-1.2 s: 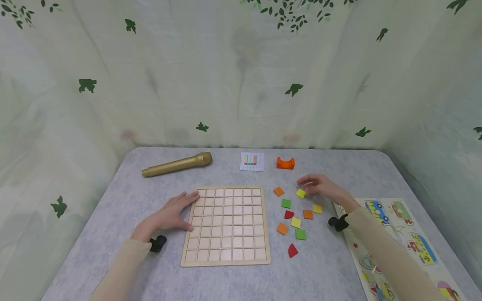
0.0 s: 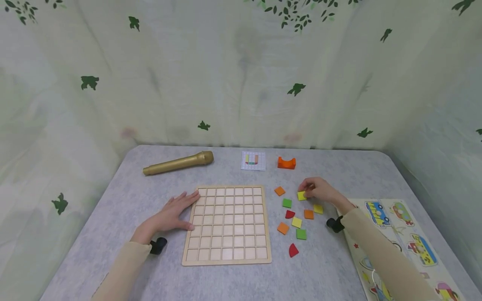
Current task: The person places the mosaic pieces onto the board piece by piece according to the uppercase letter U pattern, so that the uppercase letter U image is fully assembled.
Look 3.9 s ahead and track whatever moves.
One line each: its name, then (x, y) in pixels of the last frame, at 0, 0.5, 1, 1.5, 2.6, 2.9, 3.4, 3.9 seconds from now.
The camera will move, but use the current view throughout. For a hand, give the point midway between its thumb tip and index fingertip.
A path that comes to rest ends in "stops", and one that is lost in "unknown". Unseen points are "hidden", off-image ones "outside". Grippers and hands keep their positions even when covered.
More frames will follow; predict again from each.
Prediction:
yellow square tile: (301, 196) (287, 191) (252, 195) (226, 197) (210, 199) stops
right hand: (295, 192) (280, 189) (246, 192) (221, 194) (205, 196) (205, 197) (205, 197) (224, 190)

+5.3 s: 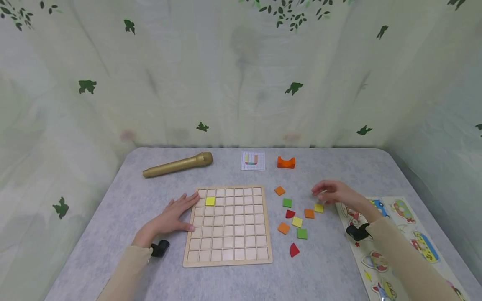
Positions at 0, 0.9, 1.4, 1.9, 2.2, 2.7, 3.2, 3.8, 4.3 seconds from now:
yellow square tile: (319, 208) (318, 207) (319, 207) (312, 202) (297, 199) (269, 198) (244, 201) (219, 204) (209, 207)
right hand: (308, 194) (309, 205) (308, 207) (303, 200) (289, 197) (261, 196) (237, 199) (213, 202) (203, 204)

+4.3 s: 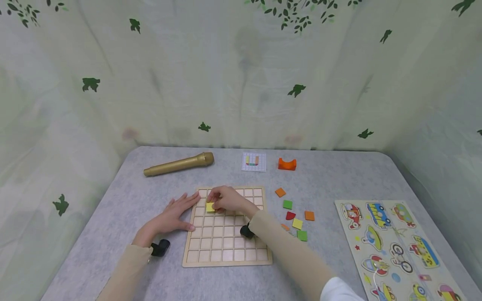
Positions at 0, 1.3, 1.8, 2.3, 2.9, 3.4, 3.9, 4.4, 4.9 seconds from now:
right hand: (203, 204) (215, 201) (245, 200) (275, 202) (290, 210) (290, 219) (287, 222) (288, 224) (286, 218)

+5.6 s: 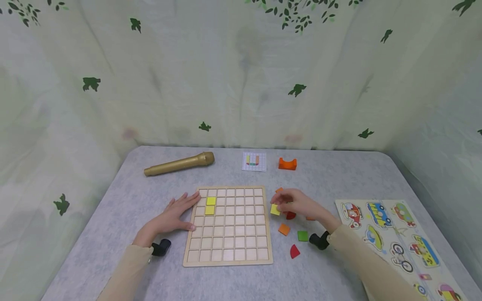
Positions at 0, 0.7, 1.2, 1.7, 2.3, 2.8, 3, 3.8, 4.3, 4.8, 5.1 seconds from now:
yellow square tile: (275, 210) (247, 210) (224, 212) (210, 218) stops
right hand: (267, 206) (239, 205) (216, 208) (203, 213) (203, 216) (205, 215) (211, 212) (273, 196) (285, 201) (284, 210) (283, 213)

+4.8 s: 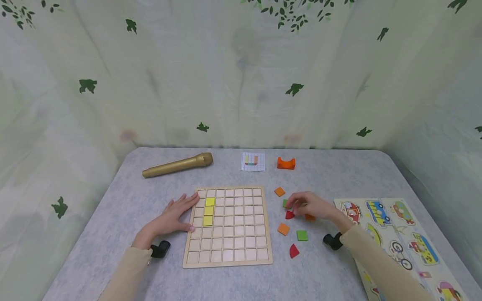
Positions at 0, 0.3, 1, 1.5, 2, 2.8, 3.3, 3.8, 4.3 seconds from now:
red quarter-circle tile: (289, 215) (289, 215) (289, 215) (276, 212) (250, 215) (216, 226) (208, 231) stops
right hand: (283, 210) (282, 213) (282, 214) (269, 210) (244, 212) (210, 223) (202, 228) stops

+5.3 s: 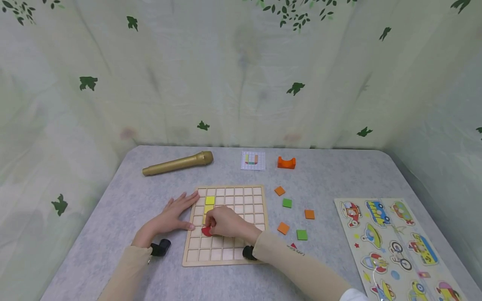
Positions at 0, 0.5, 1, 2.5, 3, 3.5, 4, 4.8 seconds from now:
green square tile: (287, 202) (287, 202) (287, 202) (287, 202) (286, 203) (287, 203) (285, 203) (250, 217)
right hand: (202, 229) (203, 228) (203, 228) (278, 195) (280, 200) (279, 202) (277, 201) (242, 213)

